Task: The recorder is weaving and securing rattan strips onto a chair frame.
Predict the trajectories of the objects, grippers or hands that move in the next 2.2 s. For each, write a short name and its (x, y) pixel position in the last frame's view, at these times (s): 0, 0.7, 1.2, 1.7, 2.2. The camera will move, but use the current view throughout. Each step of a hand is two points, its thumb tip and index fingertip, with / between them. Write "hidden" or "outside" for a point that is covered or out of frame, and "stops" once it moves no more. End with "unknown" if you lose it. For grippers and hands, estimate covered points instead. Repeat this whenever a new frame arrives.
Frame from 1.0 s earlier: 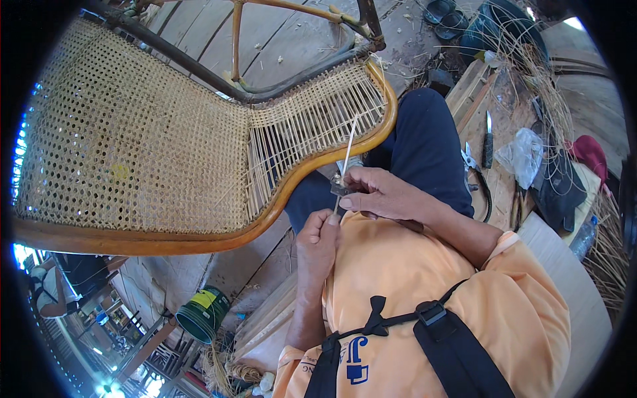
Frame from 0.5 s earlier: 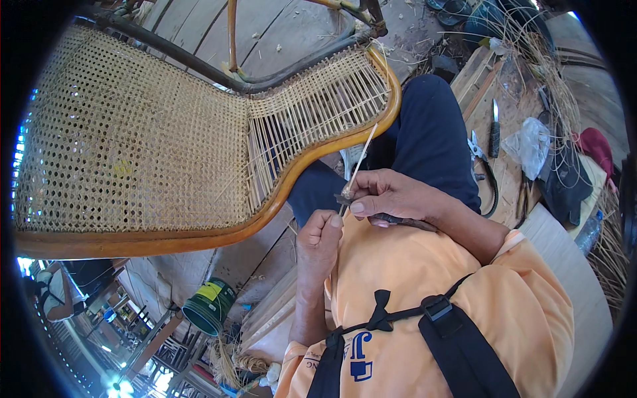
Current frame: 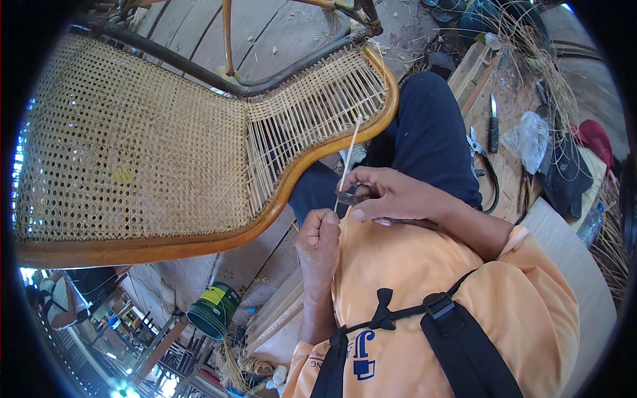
thin pale rattan strip: (347, 164) (303, 225) (377, 142) (375, 140) (387, 137)
dark-handled metal cutting tool: (378, 213) (454, 140) (495, 204) stops
left hand: (331, 215)/(337, 220) (292, 262)/(297, 264) (353, 194)/(351, 191) (325, 219)/(325, 218) (361, 189)/(358, 182)
right hand: (355, 213)/(349, 199) (432, 106)/(425, 103) (499, 186)/(502, 183) (419, 84)/(409, 92) (391, 89)/(372, 83)

